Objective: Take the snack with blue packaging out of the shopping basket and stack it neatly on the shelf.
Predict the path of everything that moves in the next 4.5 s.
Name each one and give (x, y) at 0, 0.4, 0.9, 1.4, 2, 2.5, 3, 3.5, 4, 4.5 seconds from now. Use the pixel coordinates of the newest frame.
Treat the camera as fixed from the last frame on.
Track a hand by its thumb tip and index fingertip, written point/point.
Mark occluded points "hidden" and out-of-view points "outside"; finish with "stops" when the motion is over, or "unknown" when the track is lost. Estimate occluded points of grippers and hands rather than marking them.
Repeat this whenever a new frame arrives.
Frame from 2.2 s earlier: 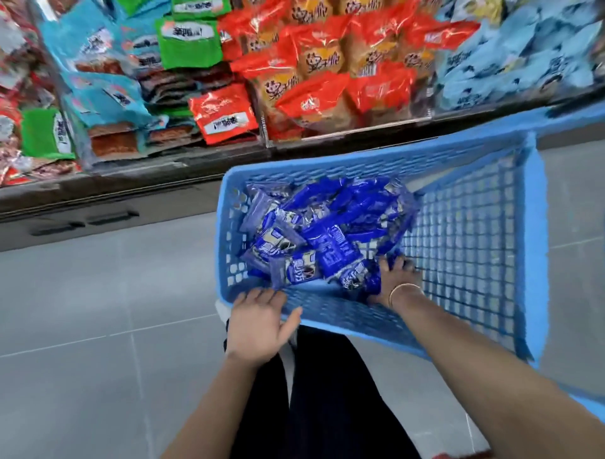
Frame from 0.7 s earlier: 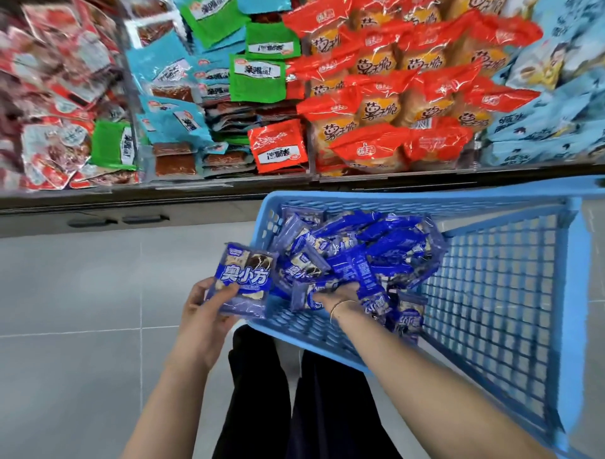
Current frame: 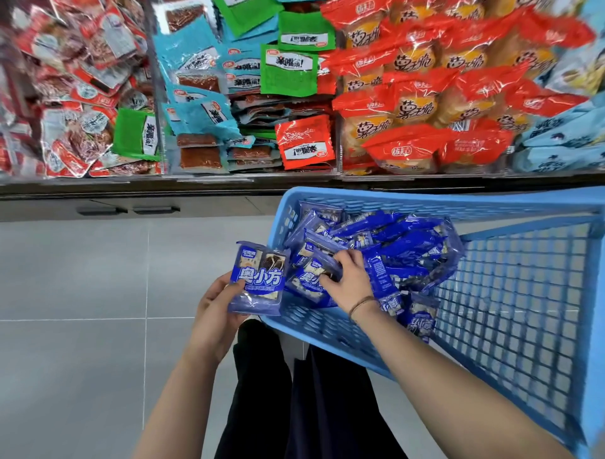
blue snack packet: (315, 275) (309, 275) (331, 287) (298, 288) (288, 289) (261, 298) (224, 325) outside outside outside
blue snack packet: (390, 305) (390, 305) (390, 305) (390, 305) (390, 305) (380, 297) (410, 291) (369, 274) (118, 268) outside
left hand: (244, 282)/(248, 274) (244, 285)/(246, 276) (240, 287)/(246, 275) (299, 299)/(275, 268) (295, 295)/(279, 270) (271, 299)/(256, 279) (235, 316)/(235, 292) (76, 334)/(87, 320) outside outside
right hand: (321, 276)/(331, 268) (317, 270)/(325, 255) (336, 301)/(344, 271) (306, 298)/(317, 239) (314, 284)/(303, 269) (348, 292)/(385, 263) (408, 308)/(395, 305) (370, 308)/(386, 264) (179, 287)/(161, 275) (22, 79)/outside

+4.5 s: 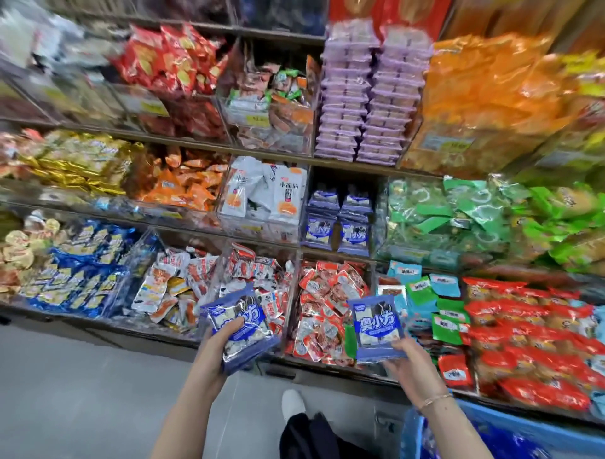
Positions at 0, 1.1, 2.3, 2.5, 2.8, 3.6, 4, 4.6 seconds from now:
blue snack packet: hidden hidden hidden hidden hidden hidden (263, 247) (258, 260)
blue snack packet: (240, 326) (248, 249) (290, 227) (331, 222) (356, 199) stops
blue snack packet: hidden hidden (255, 234) (260, 237) (256, 238) (267, 244) (292, 241) (321, 223)
blue snack packet: (376, 327) (327, 196) stops
left hand: (246, 322)/(246, 315) (248, 229)/(240, 239) (261, 207)/(252, 222) (260, 226)/(257, 234) (252, 239)/(254, 237) (266, 235)/(256, 236) (271, 223)/(262, 227) (252, 233)/(251, 230)
right hand: (389, 343)/(388, 336) (335, 200)/(340, 199) (295, 225)/(296, 227) (337, 215)/(333, 220) (361, 196)/(358, 199) (295, 229)/(295, 226) (301, 234)/(301, 237) (328, 226)/(329, 231)

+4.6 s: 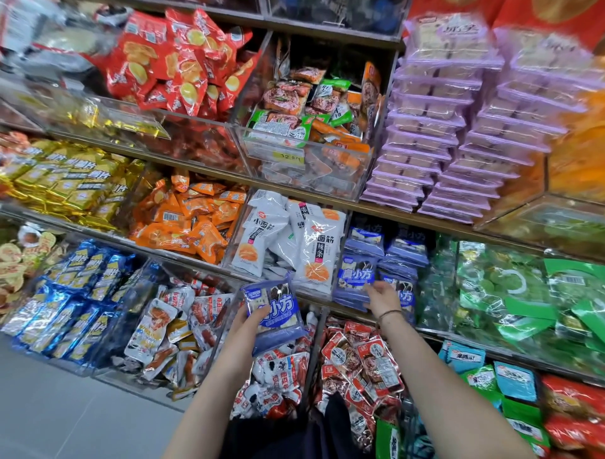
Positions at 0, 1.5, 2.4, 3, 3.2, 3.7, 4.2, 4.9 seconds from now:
blue snack packet: (274, 312) (399, 294) (399, 294) (399, 294) (399, 294) (399, 294) (399, 294) hidden
left hand: (269, 305)/(268, 295) (309, 283)/(293, 268) (313, 283)/(294, 263) outside/(269, 444) outside outside outside outside
right hand: (365, 283)/(365, 287) (400, 315)/(407, 317) (390, 321)/(392, 300) outside outside outside outside outside

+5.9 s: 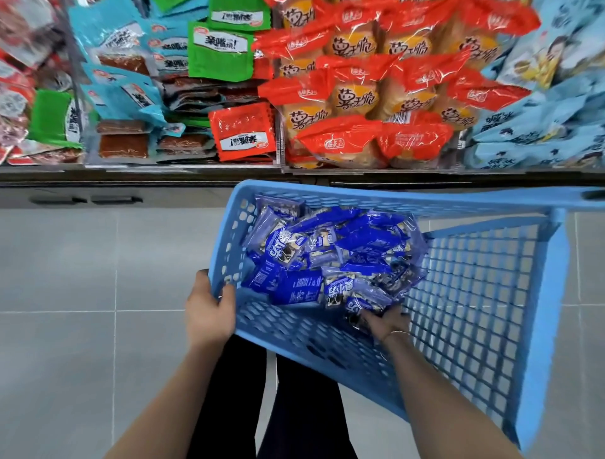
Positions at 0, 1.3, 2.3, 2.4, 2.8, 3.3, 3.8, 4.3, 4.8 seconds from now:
blue snack packet: (367, 303) (225, 265) (221, 262) (225, 258) (229, 245) (195, 255) (203, 256) (142, 260) outside
blue snack packet: (284, 248) (281, 245) (292, 258) (281, 264) (267, 262) (226, 288) (230, 294) (185, 301) outside
blue snack packet: hidden hidden hidden hidden (336, 294) (336, 291) (340, 289) (341, 289) (285, 279)
left hand: (228, 284)/(221, 283) (228, 290)/(216, 280) (197, 251)/(203, 247) (207, 249)/(216, 248) (233, 252)/(232, 245) (221, 286)/(218, 270) (226, 293)/(224, 273) (174, 308)/(162, 292) outside
right hand: (360, 310)/(397, 305) (291, 249)/(289, 233) (295, 258)/(302, 251) (280, 266)/(286, 255) (263, 266)/(282, 244) (339, 303)/(346, 305) (327, 297)/(346, 304) (338, 286)/(351, 281) (300, 279)/(343, 255)

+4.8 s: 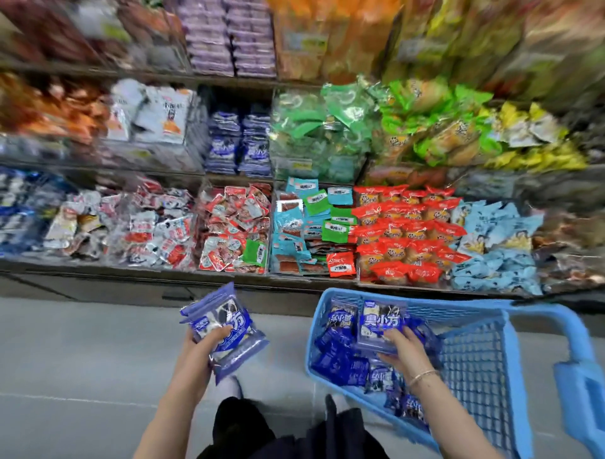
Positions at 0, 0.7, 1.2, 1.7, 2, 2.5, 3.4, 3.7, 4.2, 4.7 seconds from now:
blue snack packet: (206, 303) hidden hidden hidden hidden hidden (142, 119) (152, 144) (145, 148) (146, 144)
blue snack packet: (227, 333) (119, 240) (138, 197) (127, 154) (128, 148) (127, 141) (174, 145) (237, 136) (258, 118) (261, 120)
blue snack packet: (381, 326) (260, 265) (240, 188) (217, 149) (216, 116) (226, 117) stops
left hand: (228, 331)/(224, 313) (115, 235)/(114, 227) (136, 186)/(131, 186) (118, 137)/(121, 142) (122, 131)/(126, 137) (123, 129)/(117, 129) (146, 108)/(152, 128) (152, 132)/(144, 136) (145, 136)/(142, 143) (147, 134)/(144, 139)
right hand: (383, 331)/(398, 326) (268, 276)/(278, 276) (250, 204)/(257, 200) (228, 159)/(235, 160) (225, 129)/(233, 131) (236, 125)/(244, 126) (173, 140)/(178, 142) (230, 136)/(238, 142) (253, 109)/(252, 115) (253, 123)/(258, 131)

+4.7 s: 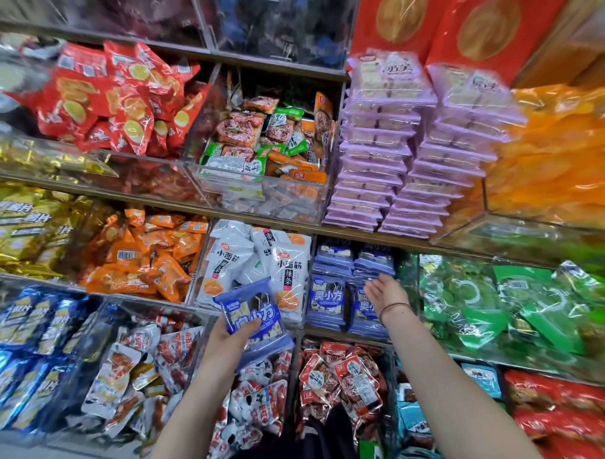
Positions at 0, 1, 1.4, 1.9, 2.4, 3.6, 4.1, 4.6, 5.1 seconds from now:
blue snack packet: (253, 320) (274, 319) (328, 328) (327, 295) (328, 299) (328, 299) (328, 299) (328, 299) hidden
left hand: (260, 315)/(245, 303) (269, 305)/(248, 299) (294, 297)/(298, 304) (277, 300)/(268, 308) (274, 307)/(268, 312) outside outside outside outside
right hand: (377, 275)/(375, 278) (338, 294)/(347, 272) (339, 336)/(340, 325) (336, 307)/(342, 299) (349, 338)/(351, 324) outside outside outside outside

